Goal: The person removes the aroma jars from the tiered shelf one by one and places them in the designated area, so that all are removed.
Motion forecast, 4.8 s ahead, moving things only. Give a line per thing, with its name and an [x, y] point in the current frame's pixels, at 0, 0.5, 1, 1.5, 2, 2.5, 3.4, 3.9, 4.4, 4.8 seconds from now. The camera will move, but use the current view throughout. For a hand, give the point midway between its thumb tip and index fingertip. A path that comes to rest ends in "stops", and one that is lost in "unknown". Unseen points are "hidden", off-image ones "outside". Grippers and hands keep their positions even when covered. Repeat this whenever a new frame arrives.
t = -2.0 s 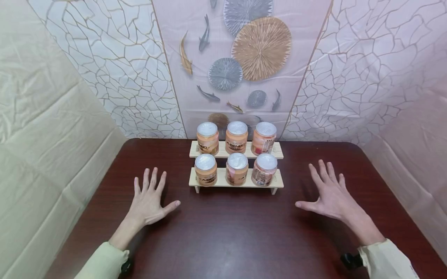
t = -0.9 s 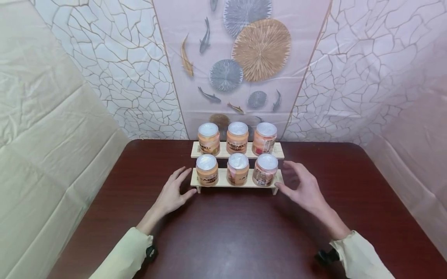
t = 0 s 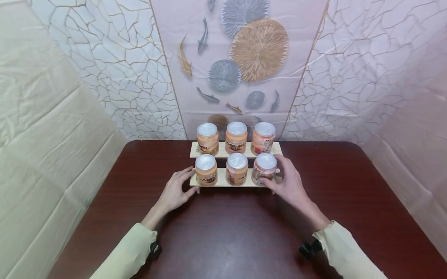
peach aroma jar with silver lid: [264, 170] [265, 170] [265, 171] [272, 170] [283, 168] [295, 164] [303, 164] [305, 165] [305, 168] [304, 171]
right hand: [270, 168] [270, 167] [270, 168] [278, 166] [290, 164] [302, 160] [310, 160] [312, 162] [311, 165] [311, 167]

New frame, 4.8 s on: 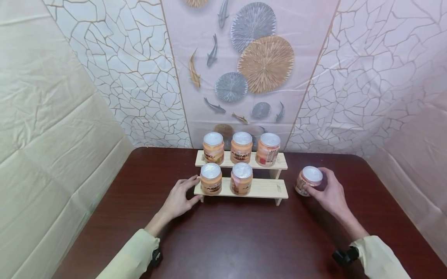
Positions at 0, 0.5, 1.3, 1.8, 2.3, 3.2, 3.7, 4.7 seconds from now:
right hand: [316, 178] [315, 181] [315, 174] [296, 174] [277, 177] [262, 179] [256, 178] [250, 178]

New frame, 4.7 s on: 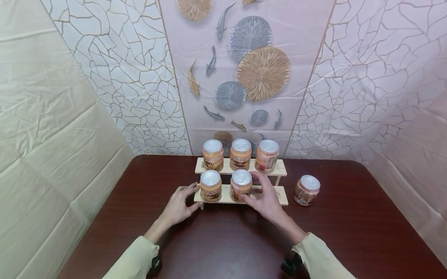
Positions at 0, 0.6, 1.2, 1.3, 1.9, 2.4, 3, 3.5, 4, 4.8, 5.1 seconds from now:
orange aroma jar with silver lid: [241, 186] [241, 186] [241, 186] [241, 186] [242, 186] [248, 185] [262, 185] [275, 182] [288, 178] [312, 170] [320, 169]
right hand: [249, 184] [247, 183] [246, 183] [246, 183] [248, 183] [254, 182] [268, 182] [281, 179] [294, 175] [319, 167] [327, 166]

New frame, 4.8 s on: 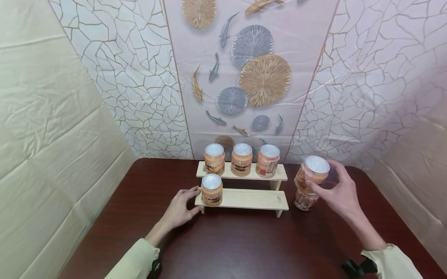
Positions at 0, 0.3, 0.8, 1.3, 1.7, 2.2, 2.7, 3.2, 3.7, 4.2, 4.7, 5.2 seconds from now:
orange aroma jar with silver lid: [312, 174] [321, 173] [330, 174] [337, 175] [340, 178] [341, 183] [340, 189] [337, 193] [333, 196] [331, 198] stops
right hand: [320, 171] [327, 171] [337, 172] [345, 174] [349, 177] [349, 182] [347, 187] [344, 192] [341, 195] [339, 196] stops

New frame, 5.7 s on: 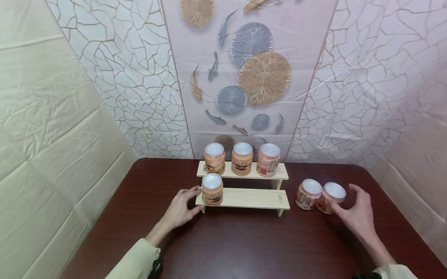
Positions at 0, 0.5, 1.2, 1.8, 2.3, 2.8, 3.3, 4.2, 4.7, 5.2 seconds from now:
orange aroma jar with silver lid: [212, 190] [212, 190] [212, 190] [212, 190] [212, 190] [212, 190] [212, 190] [220, 192] [236, 190] [253, 186]
right hand: [342, 192] [295, 191] [238, 192] [224, 188] [220, 187] [217, 185] [217, 185] [224, 188] [240, 186] [258, 182]

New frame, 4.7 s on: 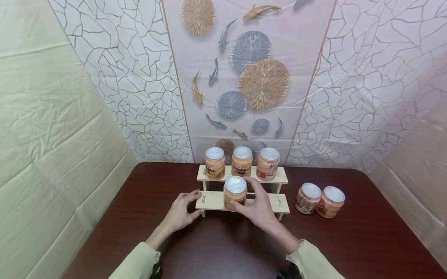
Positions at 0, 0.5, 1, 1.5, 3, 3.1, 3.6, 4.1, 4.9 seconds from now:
orange aroma jar with silver lid: [235, 194] [253, 189] [272, 185] [294, 181] [349, 176] [352, 177] [362, 182] [366, 189] [360, 201]
right hand: [239, 189] [258, 185] [277, 181] [301, 176] [353, 174] [356, 174] [365, 179] [371, 186] [367, 198]

